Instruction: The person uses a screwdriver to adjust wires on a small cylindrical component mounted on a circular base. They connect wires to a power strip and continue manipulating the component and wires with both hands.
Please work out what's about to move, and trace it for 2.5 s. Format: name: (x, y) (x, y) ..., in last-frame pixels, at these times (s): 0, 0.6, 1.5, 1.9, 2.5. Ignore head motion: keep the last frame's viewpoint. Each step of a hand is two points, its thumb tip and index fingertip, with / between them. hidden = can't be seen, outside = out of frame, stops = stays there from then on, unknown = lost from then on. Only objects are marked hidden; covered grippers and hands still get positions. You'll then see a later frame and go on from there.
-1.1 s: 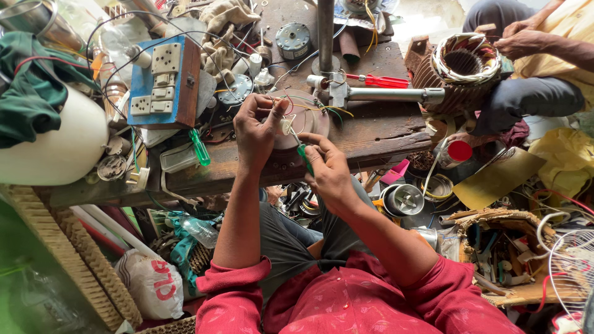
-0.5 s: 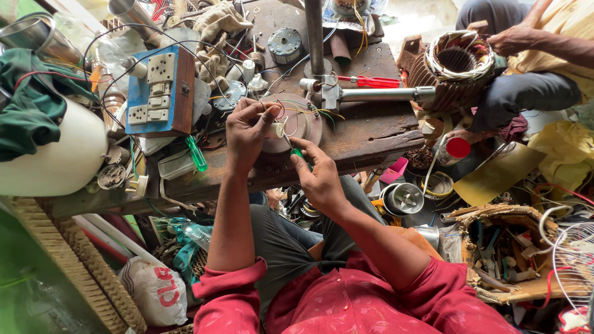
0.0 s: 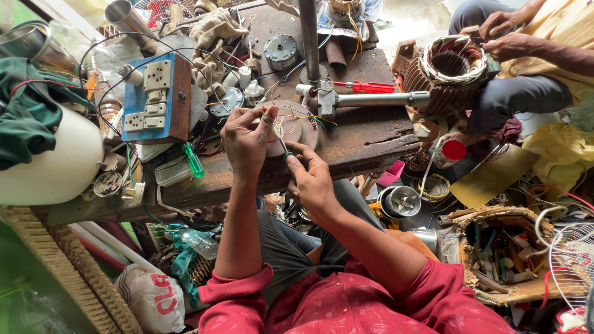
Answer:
green-handled screwdriver: (288, 155) (294, 158) (324, 150) (308, 147) (302, 149)
left hand: (274, 110)/(268, 107) (270, 118)/(271, 114) (265, 121)/(264, 109) (266, 120)/(270, 113) (269, 120)/(271, 111)
right hand: (289, 158)/(283, 146) (292, 162)/(290, 146) (318, 155)/(319, 141) (306, 152)/(300, 139) (299, 155)/(296, 140)

